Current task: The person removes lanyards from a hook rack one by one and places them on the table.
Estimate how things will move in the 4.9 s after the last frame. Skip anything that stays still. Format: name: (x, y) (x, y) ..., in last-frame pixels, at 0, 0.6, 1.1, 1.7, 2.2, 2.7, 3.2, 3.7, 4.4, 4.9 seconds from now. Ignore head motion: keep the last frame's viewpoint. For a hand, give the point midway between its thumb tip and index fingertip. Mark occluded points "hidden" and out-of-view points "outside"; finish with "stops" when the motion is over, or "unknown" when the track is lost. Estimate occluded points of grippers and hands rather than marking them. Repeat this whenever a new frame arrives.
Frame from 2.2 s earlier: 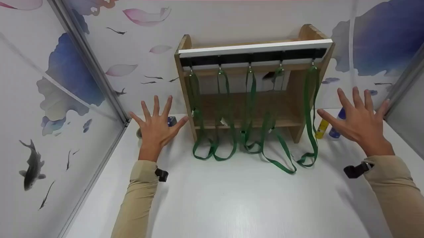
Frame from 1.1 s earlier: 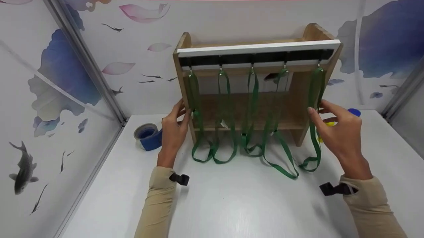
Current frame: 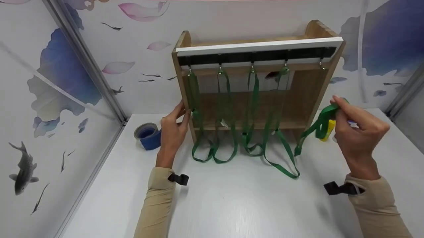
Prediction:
green lanyard: (321, 124) (305, 138) (318, 123) (330, 153) (306, 156) (310, 154) (326, 155) stops
green lanyard: (274, 126) (274, 126) (274, 126) (274, 126) (274, 126) (274, 126) (274, 126) (274, 126) (271, 122) (280, 121)
right hand: (338, 101) (317, 114) (335, 107) (353, 135) (303, 159) (310, 157) (308, 144) (285, 109) (273, 110) (283, 108)

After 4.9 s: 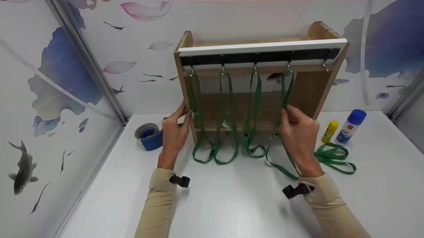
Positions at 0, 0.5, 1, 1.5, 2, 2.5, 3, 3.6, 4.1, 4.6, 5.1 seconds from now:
green lanyard: (282, 122) (275, 132) (276, 135) (283, 162) (287, 156) (282, 159) (279, 160) (282, 159) (292, 165) stops
right hand: (285, 110) (288, 105) (285, 110) (291, 127) (292, 145) (281, 169) (279, 165) (281, 162) (277, 148) (250, 117) (250, 115)

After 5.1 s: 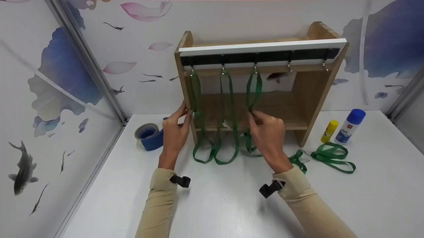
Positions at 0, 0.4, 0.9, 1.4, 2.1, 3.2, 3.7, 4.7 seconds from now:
green lanyard: (252, 112) (256, 117) (247, 151) (245, 150) (253, 156) (251, 163) stops
right hand: (250, 115) (258, 120) (251, 132) (248, 134) (260, 142) (282, 143) (320, 108) (315, 111)

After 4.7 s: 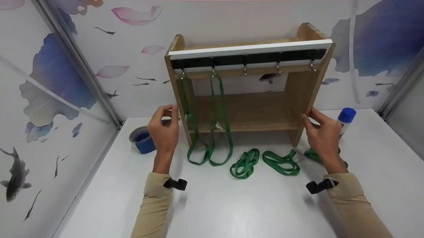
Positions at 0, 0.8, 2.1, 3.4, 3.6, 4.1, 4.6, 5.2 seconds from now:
green lanyard: (220, 121) (222, 118) (216, 117) (216, 138) (216, 138) (214, 136) (197, 141) (213, 156)
left hand: (183, 108) (228, 116) (215, 110) (218, 114) (217, 114) (215, 113) (208, 115) (229, 130)

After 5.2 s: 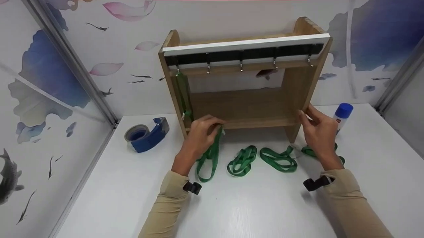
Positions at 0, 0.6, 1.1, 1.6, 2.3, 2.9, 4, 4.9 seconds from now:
green lanyard: (210, 153) (212, 165) (214, 165) (213, 164) (208, 160) stops
green lanyard: (186, 109) (186, 109) (186, 109) (186, 109) (186, 109) (187, 116) (181, 110) (170, 128)
left hand: (226, 127) (224, 154) (221, 165) (221, 163) (216, 138) (192, 112) (179, 108) (162, 106)

